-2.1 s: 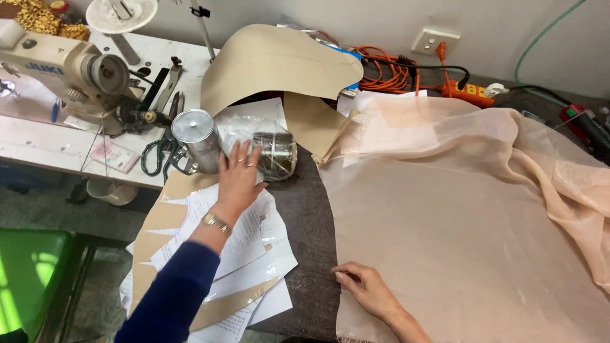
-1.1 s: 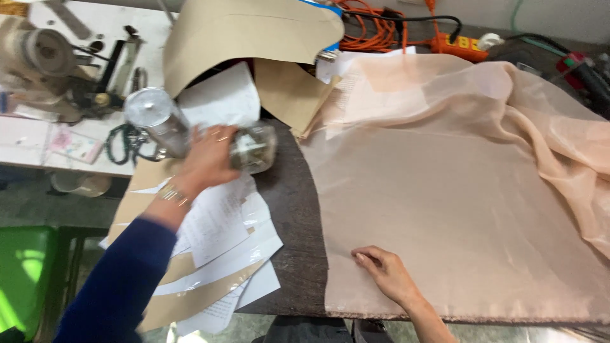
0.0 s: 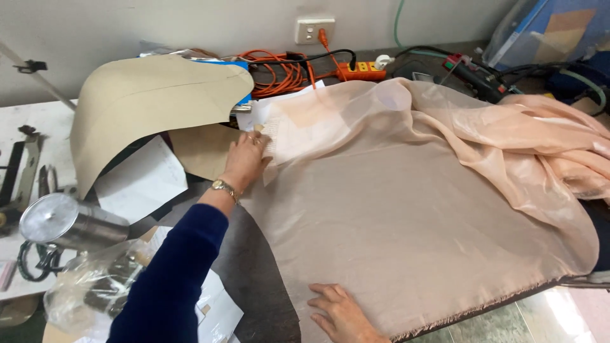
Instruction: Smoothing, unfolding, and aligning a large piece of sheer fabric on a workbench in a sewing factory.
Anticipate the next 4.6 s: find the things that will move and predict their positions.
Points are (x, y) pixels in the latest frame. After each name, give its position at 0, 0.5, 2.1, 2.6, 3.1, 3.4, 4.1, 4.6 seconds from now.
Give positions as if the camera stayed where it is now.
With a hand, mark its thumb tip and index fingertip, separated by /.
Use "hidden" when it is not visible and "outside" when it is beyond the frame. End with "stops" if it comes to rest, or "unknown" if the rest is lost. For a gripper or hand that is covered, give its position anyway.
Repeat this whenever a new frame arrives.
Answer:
sheer peach fabric: (419, 191) (409, 188) (347, 185) (347, 185) (347, 185) (449, 172) (483, 163) (511, 159)
left hand: (270, 159)/(269, 142) (240, 147)/(239, 147) unknown

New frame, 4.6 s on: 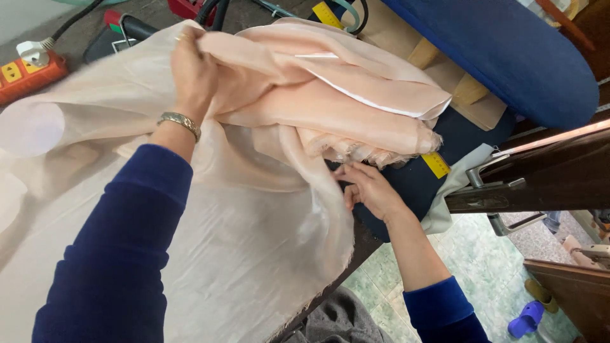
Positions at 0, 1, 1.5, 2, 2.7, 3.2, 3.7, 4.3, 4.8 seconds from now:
sheer peach fabric: (224, 171) (206, 176) (173, 187) (212, 184) (218, 191) (235, 181) (214, 167) (174, 195) (173, 190)
left hand: (199, 61)/(207, 41) (291, 204)/(295, 198) (238, 165)/(239, 151) (220, 131)/(208, 116) (247, 143)/(246, 141) (244, 113)/(244, 117) (268, 120)/(266, 119) (277, 157)/(276, 132) (175, 219)/(161, 192)
right hand: (343, 168)/(337, 177) (334, 189)/(328, 200) (329, 172)/(327, 170) (386, 180)/(387, 180) (374, 183)/(386, 170) (396, 182)/(395, 190) (409, 195)/(410, 202) (412, 211)/(425, 186) (252, 149)/(239, 134)

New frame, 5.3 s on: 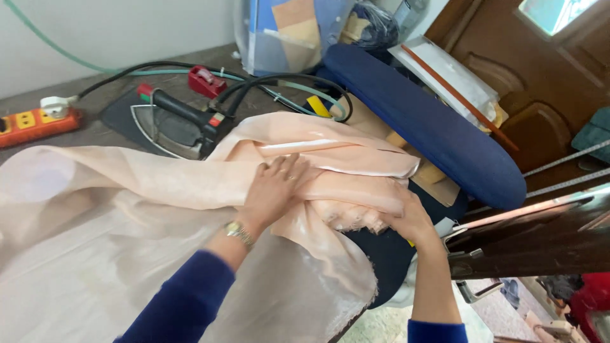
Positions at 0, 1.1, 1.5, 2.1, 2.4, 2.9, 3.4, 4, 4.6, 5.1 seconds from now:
sheer peach fabric: (224, 214) (249, 222) (277, 212) (207, 237) (202, 243) (166, 247) (150, 236) (108, 242) (126, 254) (113, 262)
round tin with pins and blue chalk: (40, 178) (40, 178) (40, 178) (40, 178) (40, 178) (40, 178) (40, 178) (40, 178) (30, 173) outside
left hand: (298, 201)/(304, 166) (266, 105)/(268, 118) (281, 103)/(277, 110) (241, 213)/(239, 192) (122, 276)/(99, 253) outside (4, 176)/(12, 152) outside (79, 195)/(45, 143) outside
right hand: (376, 217)/(392, 183) (373, 175)/(376, 162) (465, 160)/(468, 156) (281, 201)/(282, 185) (301, 180)/(306, 170) (305, 152)/(314, 134) (152, 185)/(134, 181) (95, 179)/(90, 177) (120, 209)/(115, 203) (127, 201)/(124, 194)

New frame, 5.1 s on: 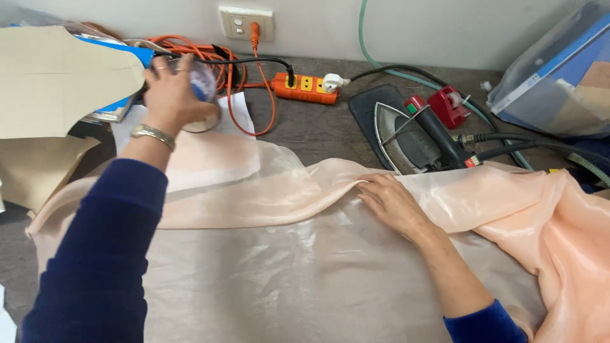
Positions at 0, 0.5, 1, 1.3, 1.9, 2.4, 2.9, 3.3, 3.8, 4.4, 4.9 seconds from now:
sheer peach fabric: (324, 238) (342, 242) (362, 238) (369, 237) (385, 238) (390, 247) (393, 247) (394, 249) (400, 241) (405, 248) (419, 261)
round tin with pins and blue chalk: (195, 93) (179, 109) stops
left hand: (217, 114)/(193, 56) (253, 146)/(246, 112) (306, 203)/(314, 195) (329, 187)/(338, 163) (239, 132)/(234, 129) (396, 223)/(407, 216) (401, 201)/(398, 196) (399, 218)/(398, 209) (402, 184)/(399, 184) (396, 204)/(398, 199) (408, 223)/(409, 211)
right hand: (360, 196)/(355, 186) (372, 158)/(373, 162) (401, 213)/(396, 215) (460, 213)/(465, 185) (446, 226)/(468, 218) (480, 256)/(487, 256) (499, 279)/(509, 286) (538, 286)/(539, 292) (559, 291)/(551, 293) (533, 302)/(552, 280) (569, 325)/(569, 309)

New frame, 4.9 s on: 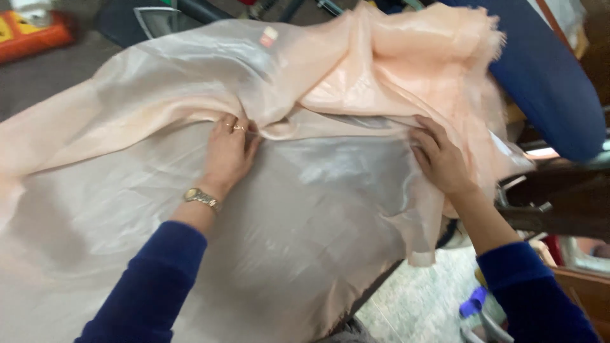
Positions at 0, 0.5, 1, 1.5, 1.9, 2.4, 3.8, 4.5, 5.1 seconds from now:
sheer peach fabric: (286, 171) (270, 184) (224, 216) (188, 230) (180, 233) (174, 223) (135, 242) (84, 269) (142, 247)
left hand: (258, 140)/(252, 128) (248, 215)/(249, 193) outside outside outside outside outside outside outside
right hand: (413, 148)/(408, 136) (425, 192)/(414, 167) (377, 185)/(370, 169) (266, 211)/(263, 183) (222, 207)/(223, 179) (153, 202)/(147, 182) (143, 205)/(131, 180) (141, 205)/(129, 180) (147, 203)/(134, 179)

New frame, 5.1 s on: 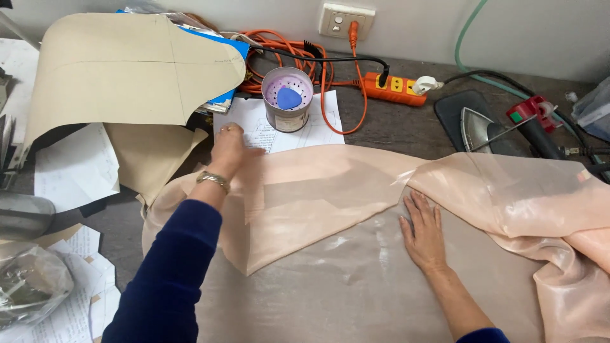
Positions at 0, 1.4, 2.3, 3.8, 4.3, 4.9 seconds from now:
sheer peach fabric: (372, 243) (363, 246) (389, 242) (364, 237) (377, 241) (371, 238)
printed white paper strip: (253, 162) (89, 250) stops
thin tan scrap strip: hidden hidden (214, 196) (194, 197) (85, 223) (85, 223)
left hand: (258, 151)/(237, 132) (198, 222)/(229, 197) (173, 132)/(158, 127) (178, 205)/(176, 208) (296, 248)/(294, 220) (161, 119)/(153, 110)
right hand: (401, 219)/(404, 199) (402, 218)/(404, 199) (437, 178)/(441, 159) (411, 230)/(416, 206) stops

